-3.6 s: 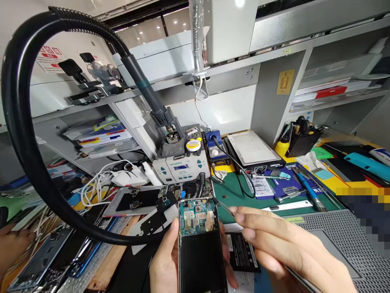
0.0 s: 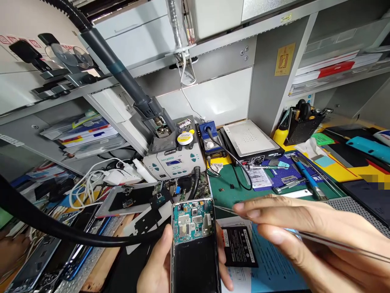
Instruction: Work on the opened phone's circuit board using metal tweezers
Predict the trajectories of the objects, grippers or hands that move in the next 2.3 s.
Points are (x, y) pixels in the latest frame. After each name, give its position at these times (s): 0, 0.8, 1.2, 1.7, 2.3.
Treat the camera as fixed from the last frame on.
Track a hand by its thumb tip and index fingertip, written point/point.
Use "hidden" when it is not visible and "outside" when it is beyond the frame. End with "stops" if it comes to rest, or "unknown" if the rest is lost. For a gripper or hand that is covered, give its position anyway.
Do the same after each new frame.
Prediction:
opened smartphone: (195, 248) (192, 254) (195, 257) (200, 253) (196, 254)
metal tweezers: (299, 234) (301, 238) (303, 233) (305, 234) (308, 234)
left hand: (176, 225)/(216, 237) (170, 221)/(217, 245) (172, 221)/(224, 246) (180, 223)/(225, 246) (178, 216)/(223, 247)
right hand: (260, 235)/(250, 222) (267, 240)/(253, 230) (276, 234)/(264, 231) unknown

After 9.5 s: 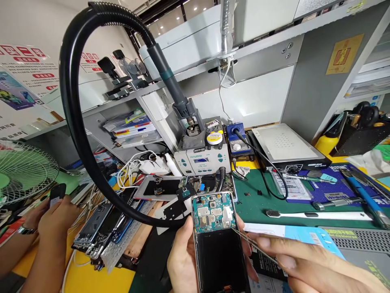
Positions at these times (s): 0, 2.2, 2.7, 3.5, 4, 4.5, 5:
opened smartphone: (218, 243) hidden (246, 278) (241, 276) stops
metal tweezers: hidden (276, 217) (268, 214) (268, 214) (268, 211) (268, 207) (268, 207)

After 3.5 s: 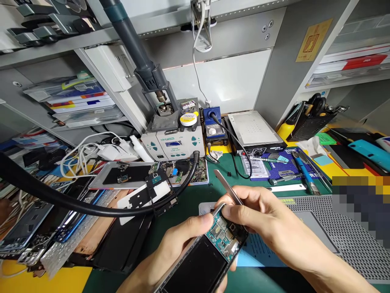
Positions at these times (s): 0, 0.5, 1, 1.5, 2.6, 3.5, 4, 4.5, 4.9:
opened smartphone: (201, 254) (200, 257) (200, 256) (199, 256) (187, 194) (168, 218) (174, 217) stops
metal tweezers: (232, 193) (232, 190) (232, 187) (232, 186) (248, 168) (253, 211) (251, 219) (262, 225) (249, 220)
left hand: (201, 212)/(227, 271) (202, 208)/(237, 273) unknown
right hand: (217, 206)/(224, 222) (220, 211)/(212, 214) (223, 207)/(211, 208) (224, 206)/(212, 208) (230, 174)/(241, 195) (256, 200)/(230, 222) (246, 211)/(227, 232) (237, 224)/(229, 245) (245, 215)/(223, 238)

